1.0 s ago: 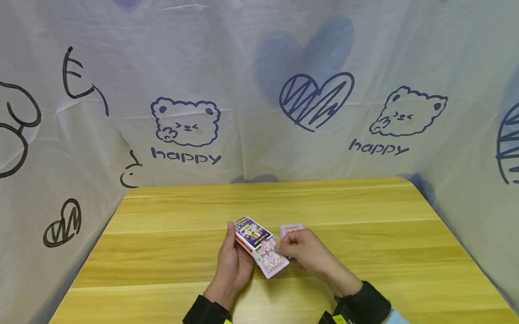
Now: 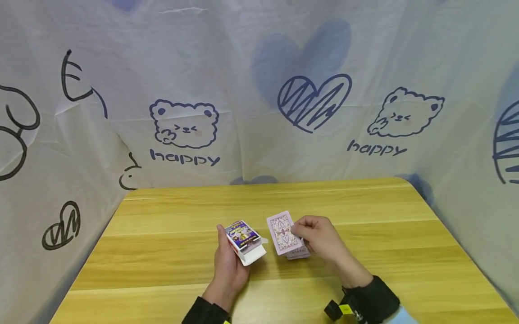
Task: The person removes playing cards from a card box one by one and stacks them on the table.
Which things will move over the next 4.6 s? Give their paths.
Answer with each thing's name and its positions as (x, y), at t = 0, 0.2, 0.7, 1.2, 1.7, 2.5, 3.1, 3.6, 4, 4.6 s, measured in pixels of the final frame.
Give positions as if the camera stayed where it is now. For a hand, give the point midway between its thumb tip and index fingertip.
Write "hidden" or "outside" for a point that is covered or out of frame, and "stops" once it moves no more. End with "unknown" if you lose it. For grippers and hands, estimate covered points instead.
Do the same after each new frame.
purple playing card box: (243, 238) (243, 239) (246, 240) (246, 240) (246, 240) (253, 238) stops
pink-backed playing card: (285, 232) (292, 229) (296, 233) (296, 239) (295, 239) (291, 234) stops
left hand: (228, 221) (228, 222) (229, 222) (230, 222) (230, 222) (236, 220) stops
right hand: (289, 228) (296, 224) (302, 228) (303, 237) (301, 235) (266, 251) (270, 248) stops

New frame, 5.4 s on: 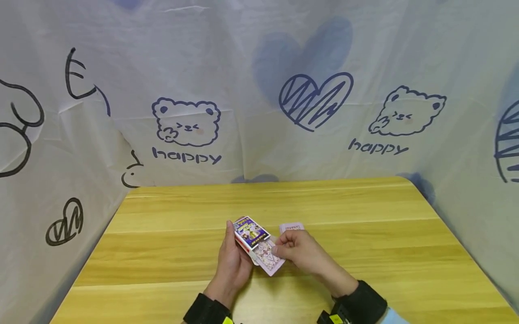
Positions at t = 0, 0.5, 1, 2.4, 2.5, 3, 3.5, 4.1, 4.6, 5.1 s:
purple playing card box: (251, 234) (247, 233) (240, 236) (247, 238) (250, 238) (255, 235) stops
pink-backed playing card: (268, 257) (271, 264) (305, 229) (290, 226) stops
right hand: (271, 246) (277, 251) (306, 221) (293, 229) (286, 230) (273, 241) stops

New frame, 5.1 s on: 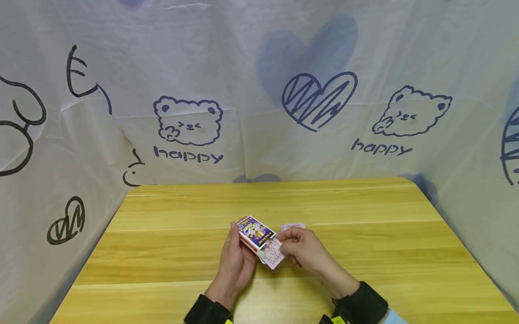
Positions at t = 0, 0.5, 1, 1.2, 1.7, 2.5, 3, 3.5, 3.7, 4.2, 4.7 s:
pink-backed playing card: (272, 253) (272, 257) (273, 258) (272, 260) (286, 239) (298, 236) (298, 238) (294, 234) stops
right hand: (276, 242) (275, 246) (276, 245) (276, 247) (293, 233) (303, 234) (302, 233) (283, 232) (277, 238) (274, 243) (276, 243)

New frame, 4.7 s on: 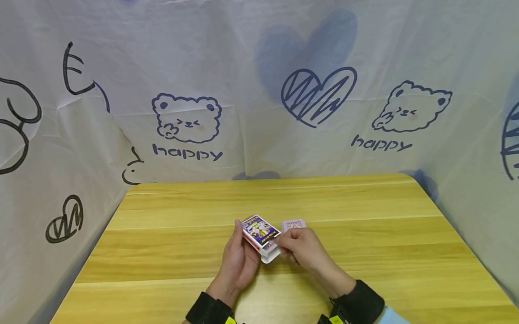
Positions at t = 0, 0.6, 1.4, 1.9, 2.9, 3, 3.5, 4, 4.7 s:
purple playing card box: (261, 233) (254, 229) (252, 230) (245, 229) (249, 232) (249, 232) (250, 233) (253, 233) (263, 234)
pink-backed playing card: (271, 247) (269, 241) (271, 255) (280, 240) (299, 232) (299, 232) (300, 235) (296, 226) (296, 226)
left hand: (245, 216) (237, 214) (237, 214) (231, 215) (233, 215) (233, 215) (234, 216) (237, 216) (246, 216)
right hand: (276, 240) (276, 237) (277, 247) (285, 232) (302, 229) (302, 229) (304, 232) (296, 226) (274, 244)

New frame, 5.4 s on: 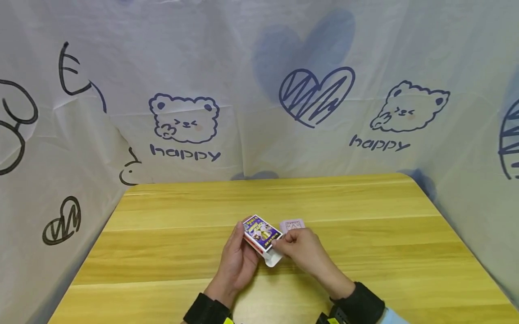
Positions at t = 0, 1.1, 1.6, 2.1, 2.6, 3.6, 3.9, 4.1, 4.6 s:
purple playing card box: (262, 234) (255, 232) (255, 232) (253, 231) (249, 231) (249, 237) (249, 237) (249, 236) (256, 232)
pink-backed playing card: hidden (270, 251) (270, 253) (273, 256) (282, 252) (299, 234) (299, 236) (293, 227) (293, 227)
left hand: (245, 217) (239, 216) (239, 216) (238, 215) (235, 216) (234, 217) (235, 217) (235, 217) (239, 217)
right hand: (274, 244) (273, 241) (275, 243) (274, 245) (285, 240) (302, 232) (302, 233) (299, 227) (273, 242)

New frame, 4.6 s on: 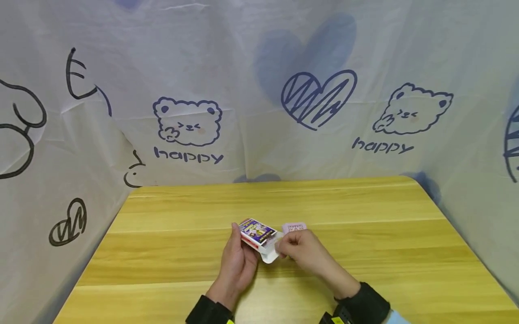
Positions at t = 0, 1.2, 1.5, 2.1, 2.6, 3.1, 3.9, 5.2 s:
purple playing card box: (258, 234) (262, 235) (260, 235) (257, 235) (246, 234) (249, 236) (250, 235) (263, 235)
pink-backed playing card: hidden (276, 252) (276, 256) (274, 257) (288, 232) (300, 232) (298, 237) (296, 230)
left hand: (241, 218) (244, 219) (243, 218) (241, 218) (231, 219) (234, 219) (234, 219) (246, 219)
right hand: (275, 245) (277, 242) (277, 245) (278, 247) (293, 229) (304, 231) (303, 236) (276, 245)

